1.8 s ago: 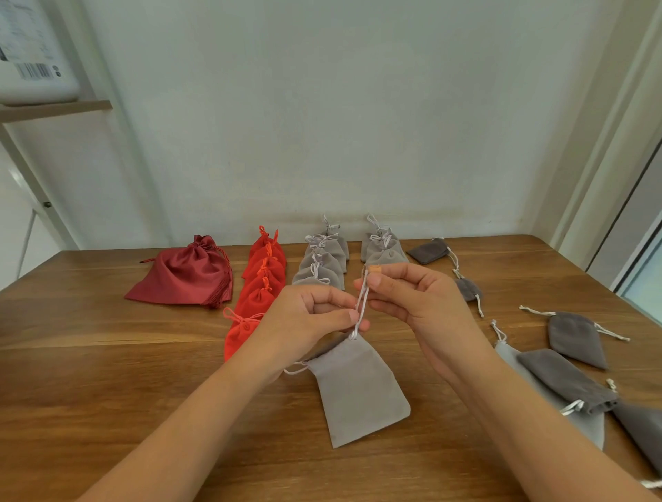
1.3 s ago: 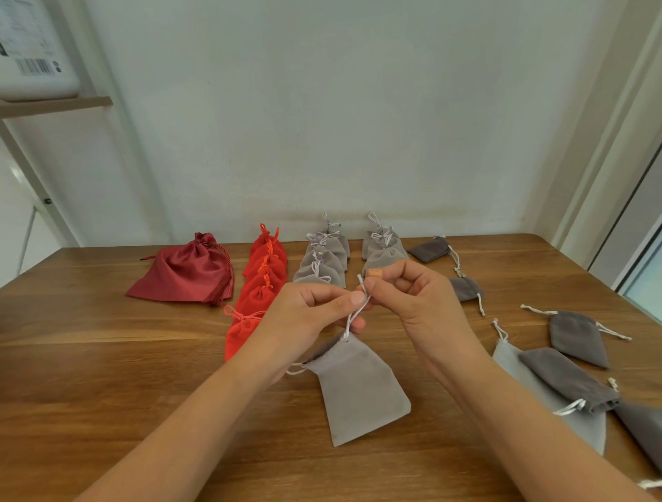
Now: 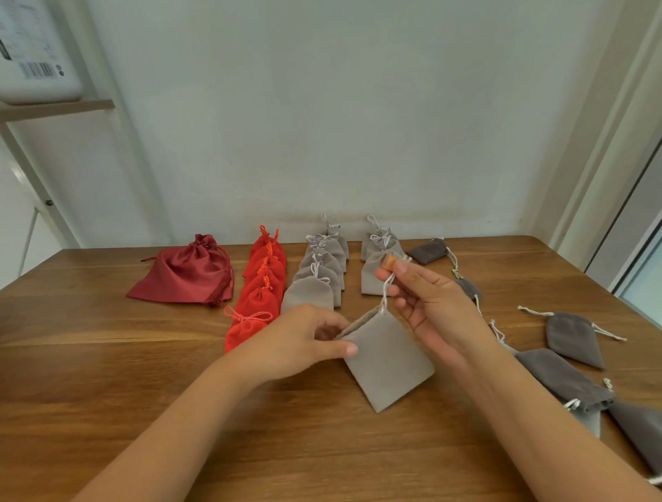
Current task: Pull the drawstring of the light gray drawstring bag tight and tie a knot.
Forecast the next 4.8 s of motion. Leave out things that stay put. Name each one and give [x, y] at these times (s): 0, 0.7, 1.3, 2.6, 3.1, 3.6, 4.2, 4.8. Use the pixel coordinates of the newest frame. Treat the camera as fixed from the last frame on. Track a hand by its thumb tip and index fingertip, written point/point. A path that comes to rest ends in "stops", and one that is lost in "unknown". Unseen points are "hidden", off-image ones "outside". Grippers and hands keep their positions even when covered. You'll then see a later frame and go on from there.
light gray drawstring bag: [385, 357] [413, 319] [331, 256] [316, 393] [344, 358] [327, 369] [343, 332] [354, 324]
left hand: [359, 343]/[364, 343] [327, 316]/[328, 332] [268, 244]/[263, 256] [359, 303]/[366, 315] [331, 275]/[349, 280] [343, 291]/[350, 286] [341, 272]/[357, 288] [332, 274]/[340, 304]
right hand: [398, 265]/[383, 262] [483, 245]/[474, 239] [439, 248]/[425, 244] [365, 280]/[352, 271] [346, 304]/[343, 297] [359, 277]/[340, 318] [376, 277]/[368, 280] [386, 262]/[378, 271]

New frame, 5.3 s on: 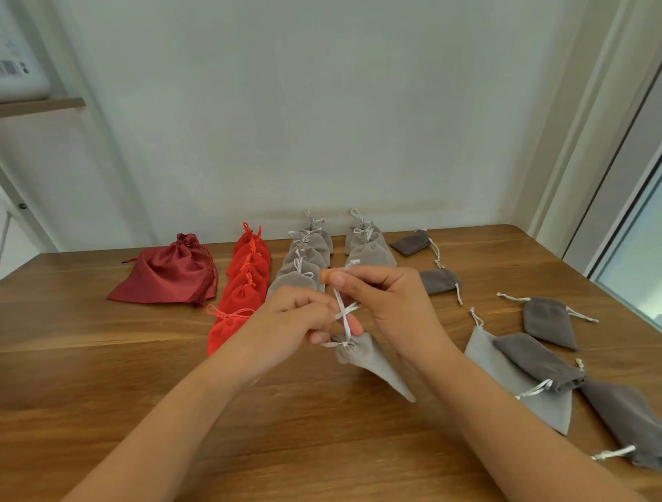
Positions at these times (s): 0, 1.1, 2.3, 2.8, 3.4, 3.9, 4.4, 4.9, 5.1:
light gray drawstring bag: [372, 362] [323, 343] [325, 334] [358, 332] [345, 326] [339, 333] [334, 326] [355, 335] [368, 313]
left hand: [340, 309]/[365, 330] [324, 285]/[330, 315] [325, 303]/[330, 292] [334, 304]/[320, 289] [321, 286]/[325, 279] [330, 290]/[319, 287] [340, 299]/[330, 300] [354, 306]/[346, 309] [354, 306]/[347, 308]
right hand: [336, 279]/[323, 273] [374, 258]/[363, 251] [327, 313]/[317, 295] [331, 309]/[339, 303] [338, 278]/[334, 290] [335, 294]/[324, 283] [342, 293]/[342, 294] [356, 281]/[356, 285] [351, 274]/[349, 283]

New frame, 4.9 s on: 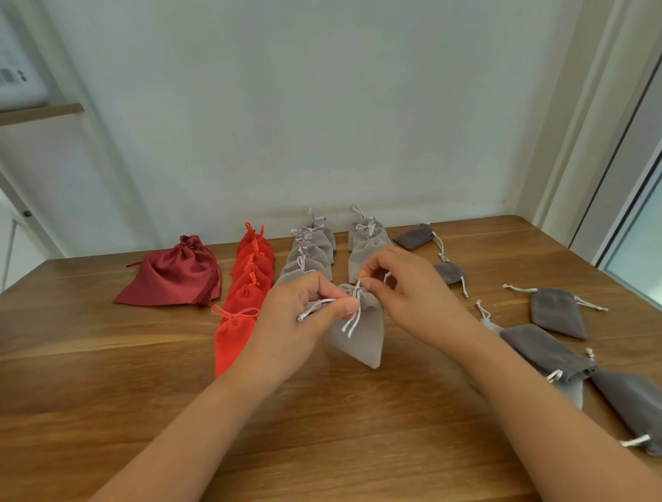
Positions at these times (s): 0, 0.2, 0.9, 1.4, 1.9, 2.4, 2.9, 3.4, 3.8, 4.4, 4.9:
light gray drawstring bag: [360, 331] [372, 309] [374, 327] [368, 320] [336, 351] [359, 367] [343, 332] [365, 298] [358, 322] [386, 349] [372, 347]
left hand: [357, 302]/[350, 305] [357, 303]/[350, 304] [363, 308]/[359, 313] [351, 302]/[339, 308] [326, 271]/[331, 295] [347, 308]/[346, 327] [327, 289]/[316, 317] [326, 292]/[331, 288] [329, 298]/[327, 294] [351, 306]/[345, 298] [343, 301]/[344, 299]
right hand: [359, 277]/[359, 281] [353, 270]/[352, 279] [363, 269]/[363, 272] [369, 258]/[366, 257] [346, 279]/[341, 275] [332, 285]/[326, 279] [329, 292]/[327, 280] [329, 290]/[334, 290] [335, 282]/[336, 281] [342, 306]/[343, 313] [344, 289]/[345, 309]

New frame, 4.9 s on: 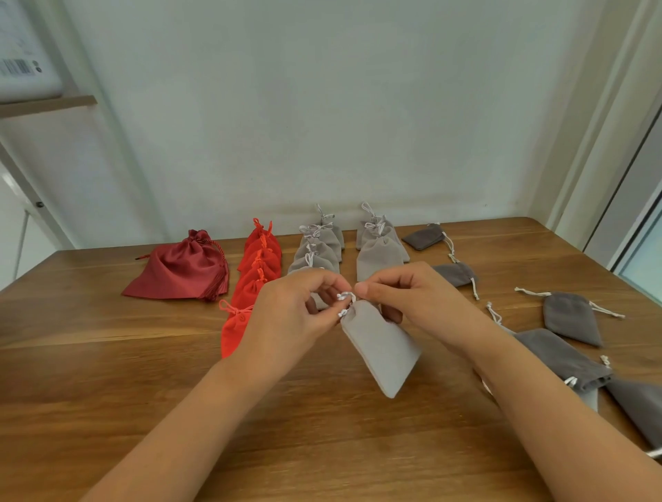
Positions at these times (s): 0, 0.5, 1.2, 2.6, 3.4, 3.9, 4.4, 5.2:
light gray drawstring bag: [381, 348] [361, 346] [358, 342] [394, 281] [428, 283] [435, 273] stops
light gray drawstring bag: [582, 398] [582, 398] [582, 398] [582, 398] [582, 398] [538, 371] [420, 327] [374, 294]
dark gray drawstring bag: [563, 359] [563, 359] [563, 359] [563, 359] hidden hidden [452, 339] [425, 346]
left hand: [352, 300]/[354, 298] [343, 288]/[345, 279] [343, 288]/[348, 279] [359, 274]/[365, 276] [402, 274]/[387, 288] [490, 354]/[478, 350] [420, 299]/[420, 282] [343, 258]/[351, 252]
right hand: [354, 288]/[354, 308] [357, 294]/[342, 287] [368, 294]/[376, 292] [441, 268]/[440, 258] [483, 264]/[476, 257] [450, 272]/[452, 279] [453, 256]/[452, 273] [394, 249]/[372, 260]

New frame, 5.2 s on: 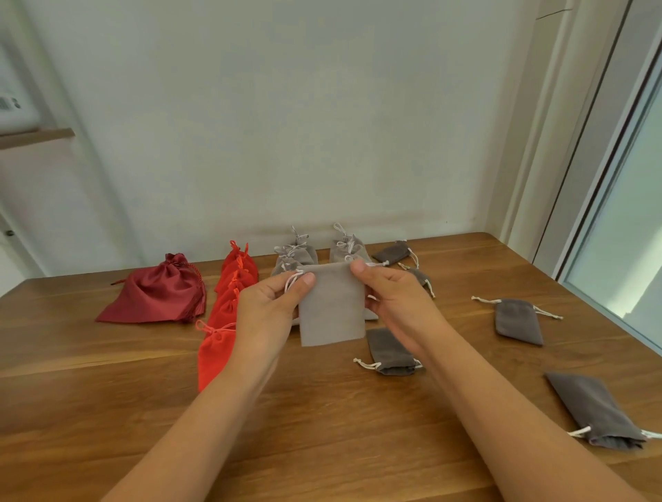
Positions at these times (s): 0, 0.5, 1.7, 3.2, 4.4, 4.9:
light gray drawstring bag: [332, 304] [352, 301] [294, 346] [299, 355] [320, 335] [340, 374]
left hand: [311, 275]/[318, 269] [323, 286]/[341, 283] [306, 290]/[309, 273] [307, 289]/[313, 282] [304, 284]/[315, 298] [342, 314]/[356, 323]
right hand: [355, 265]/[338, 276] [380, 246]/[369, 251] [358, 272]/[338, 270] [330, 278]/[314, 305] [353, 270]/[342, 274] [330, 300]/[321, 291]

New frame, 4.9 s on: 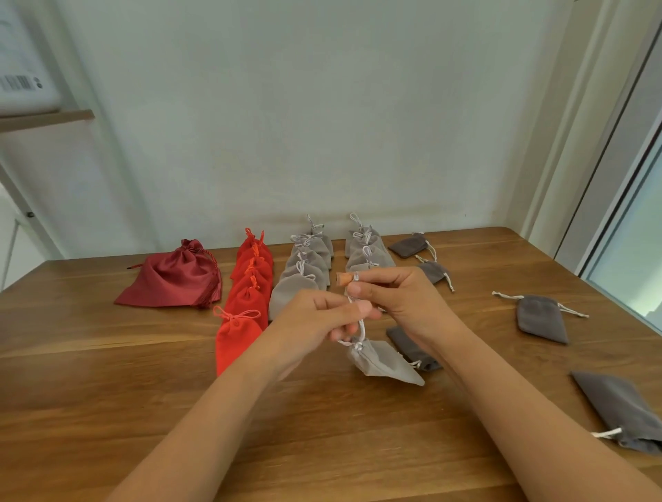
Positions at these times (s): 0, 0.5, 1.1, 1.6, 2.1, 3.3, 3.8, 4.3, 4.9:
light gray drawstring bag: [383, 362] [365, 322] [353, 318] [362, 313] [374, 343] [347, 338] [366, 327] [342, 318] [342, 319]
left hand: [365, 304]/[379, 313] [341, 286]/[358, 303] [342, 293]/[352, 296] [346, 305]/[340, 286] [342, 298]/[315, 285] [337, 279]/[342, 271] [362, 301]/[367, 310] [333, 262]/[348, 283] [318, 274]/[327, 271]
right hand: [352, 289]/[342, 279] [347, 292]/[337, 277] [374, 256]/[363, 258] [356, 277]/[348, 276] [337, 316]/[339, 294] [344, 286]/[341, 283] [369, 276]/[366, 277] [362, 275]/[361, 278] [352, 281]/[346, 274]

